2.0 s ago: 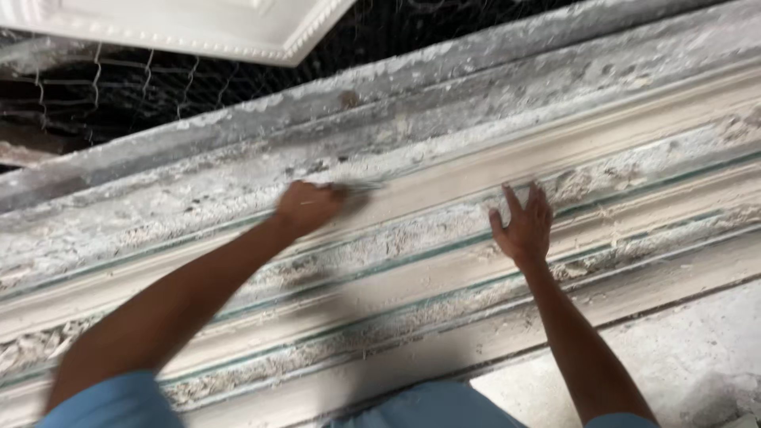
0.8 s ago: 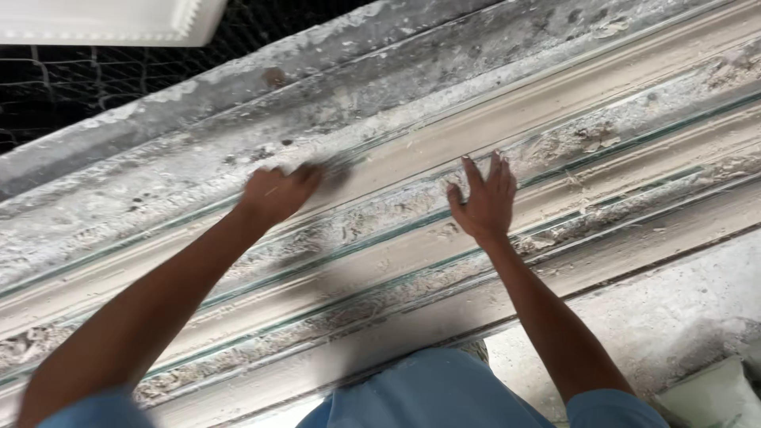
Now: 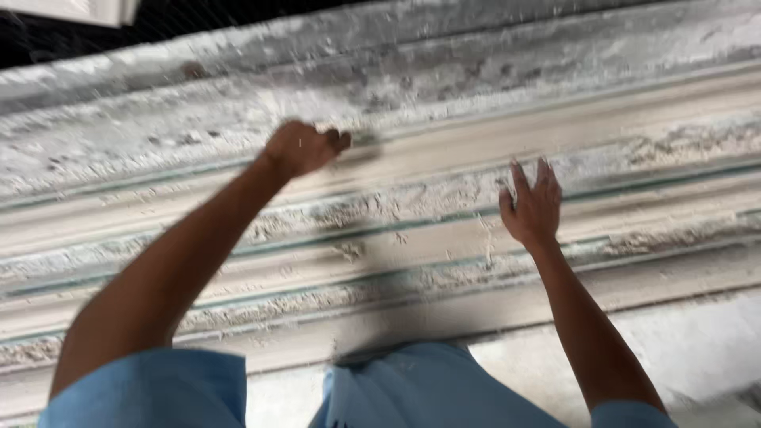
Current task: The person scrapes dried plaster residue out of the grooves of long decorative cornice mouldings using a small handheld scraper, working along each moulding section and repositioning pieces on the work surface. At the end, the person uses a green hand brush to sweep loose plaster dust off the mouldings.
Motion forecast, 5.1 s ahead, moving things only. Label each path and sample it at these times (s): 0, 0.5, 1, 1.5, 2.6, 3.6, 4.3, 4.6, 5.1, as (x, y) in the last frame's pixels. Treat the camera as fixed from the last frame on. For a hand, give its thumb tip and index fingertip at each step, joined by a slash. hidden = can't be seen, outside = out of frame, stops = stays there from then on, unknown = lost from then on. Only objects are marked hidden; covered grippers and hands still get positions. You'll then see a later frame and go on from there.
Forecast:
small metal scraper with purple handle: (354, 144) (392, 135) (411, 135) (442, 128) (423, 120) (408, 139) (391, 141) (516, 110) (541, 115)
left hand: (317, 148)/(338, 133) (363, 155)/(380, 140) (378, 145)/(379, 139) (398, 140)/(400, 143) (415, 130)/(424, 117) (365, 154)/(393, 135) (364, 152)/(389, 136) (485, 121)/(494, 117) (503, 123)/(518, 119)

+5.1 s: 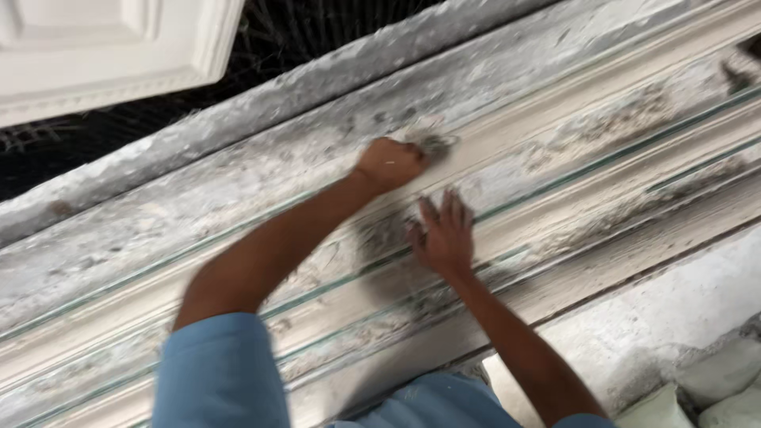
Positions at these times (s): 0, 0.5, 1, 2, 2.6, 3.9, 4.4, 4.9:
small metal scraper with purple handle: (428, 147) (290, 189) (321, 183) (397, 175) (457, 149) (556, 82) (400, 147) (489, 125)
left hand: (395, 164)/(409, 156) (303, 187)/(292, 178) (318, 196)/(312, 186) (390, 194)/(389, 187) (442, 163)/(445, 145) (540, 105)/(541, 99) (411, 149)/(395, 141) (468, 139)/(481, 120)
right hand: (413, 223)/(421, 193) (504, 142)/(504, 114) (505, 114)/(506, 86) (542, 167)/(558, 134) (547, 154)/(569, 118) (554, 152)/(569, 120) (541, 159)/(552, 131) (634, 119)/(641, 93)

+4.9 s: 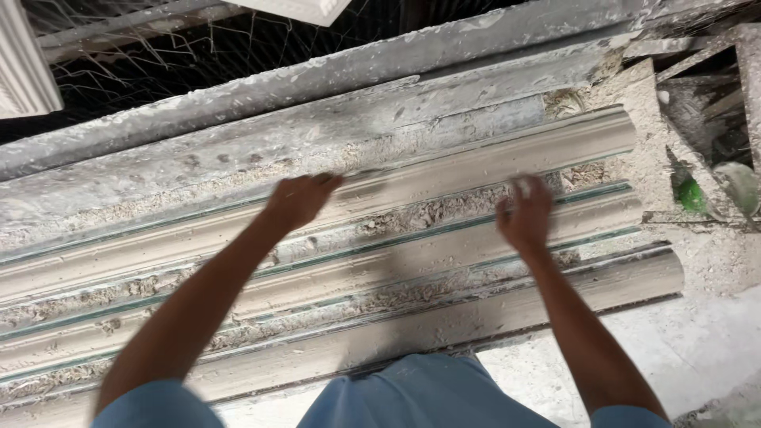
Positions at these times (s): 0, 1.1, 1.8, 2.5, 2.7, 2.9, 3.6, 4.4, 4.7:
small metal scraper with purple handle: (350, 180) (377, 177) (397, 177) (447, 162) (410, 163) (424, 159) (453, 148) (499, 148) (503, 134)
left hand: (324, 189)/(344, 174) (351, 189)/(363, 174) (381, 188)/(394, 172) (416, 176)/(432, 159) (400, 172)/(404, 162) (402, 169)/(409, 158) (434, 161)/(442, 149) (490, 159)/(495, 149) (482, 150)/(493, 141)
right hand: (496, 197)/(504, 173) (516, 186)/(540, 155) (521, 183)/(542, 157) (522, 182)/(541, 157) (526, 183)/(544, 157) (524, 185)/(544, 158) (525, 185)/(544, 158) (513, 189)/(534, 167) (511, 187)/(529, 165)

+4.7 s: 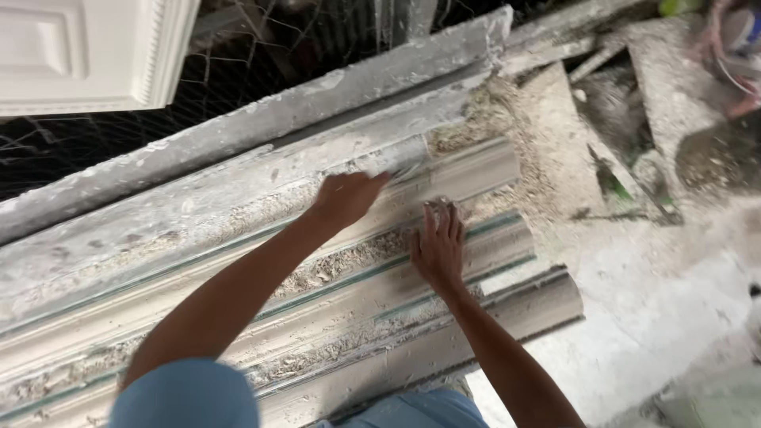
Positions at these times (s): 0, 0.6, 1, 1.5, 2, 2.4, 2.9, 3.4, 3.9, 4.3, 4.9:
small metal scraper with purple handle: (395, 174) (352, 193) (361, 188) (371, 189) (453, 163) (406, 179) (461, 151) (449, 153) (378, 184) (413, 171) (463, 147)
left hand: (376, 193)/(388, 181) (340, 206)/(345, 192) (345, 200)/(355, 185) (362, 200)/(359, 203) (431, 177)/(443, 161) (382, 198)/(398, 178) (448, 161)/(436, 165) (445, 156)/(440, 182) (367, 197)/(377, 180) (405, 181)/(408, 169) (463, 155)/(451, 159)
right hand: (413, 224)/(429, 199) (479, 183)/(512, 160) (483, 185)/(525, 163) (482, 195)/(531, 168) (484, 196)/(529, 169) (481, 197)/(519, 172) (479, 195)/(515, 170) (477, 194)/(514, 169) (475, 195)/(515, 169) (477, 192)/(517, 167) (479, 191)/(515, 168)

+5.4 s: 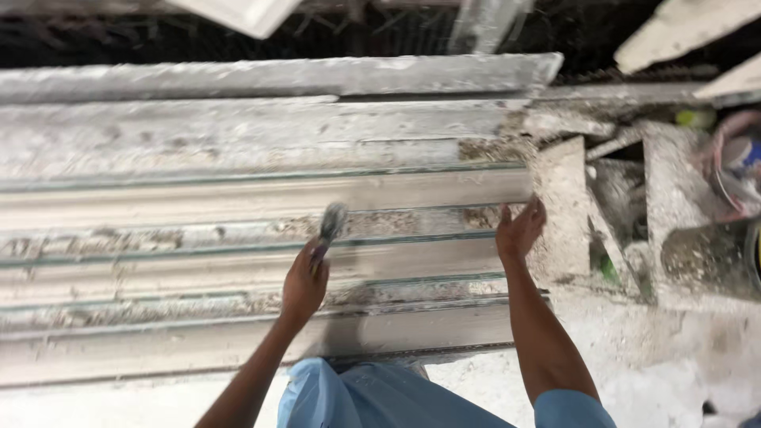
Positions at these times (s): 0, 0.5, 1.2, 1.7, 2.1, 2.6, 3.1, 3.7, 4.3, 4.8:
small metal scraper with purple handle: (326, 235) (179, 348) outside outside outside outside outside outside outside outside
left hand: (326, 261)/(315, 238) (191, 371)/(172, 357) outside outside outside outside outside outside outside outside
right hand: (498, 203)/(535, 189) (267, 280)/(278, 283) (15, 387)/(31, 378) outside outside outside outside outside outside outside/(23, 243)

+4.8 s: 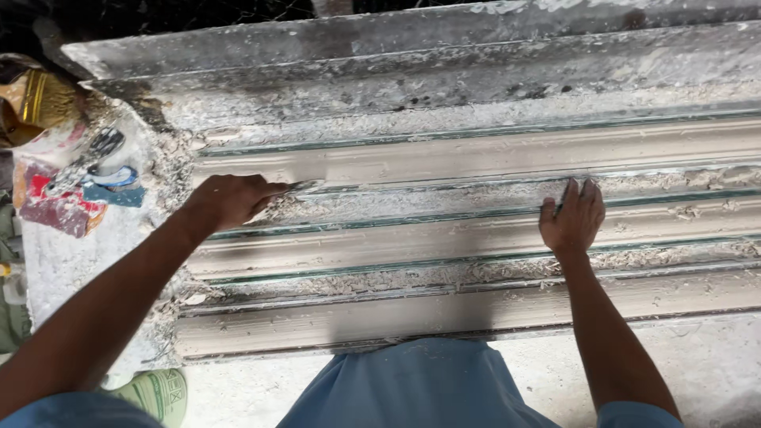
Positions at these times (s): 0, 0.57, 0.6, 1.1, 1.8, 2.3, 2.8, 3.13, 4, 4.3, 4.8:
small metal scraper with purple handle: (293, 188) (316, 186) (348, 183) (392, 178) (409, 179) (444, 179) (479, 176) (542, 167) (500, 169) (568, 167) (607, 165)
left hand: (285, 200)/(303, 188) (310, 188)/(335, 175) (322, 186)/(345, 173) (357, 187)/(373, 173) (376, 183)/(399, 174) (415, 187)/(436, 175) (451, 185)/(472, 171) (501, 176)/(517, 168) (493, 175)/(514, 159) (535, 174)/(560, 160) (576, 169)/(599, 160)
right hand: (550, 199)/(575, 178) (561, 196)/(590, 175) (562, 197)/(590, 176) (559, 198)/(593, 178) (560, 197)/(593, 176) (562, 197)/(593, 180) (565, 194)/(593, 181) (566, 198)/(584, 186) (680, 187)/(708, 166) (697, 183)/(726, 163) (726, 181)/(754, 161)

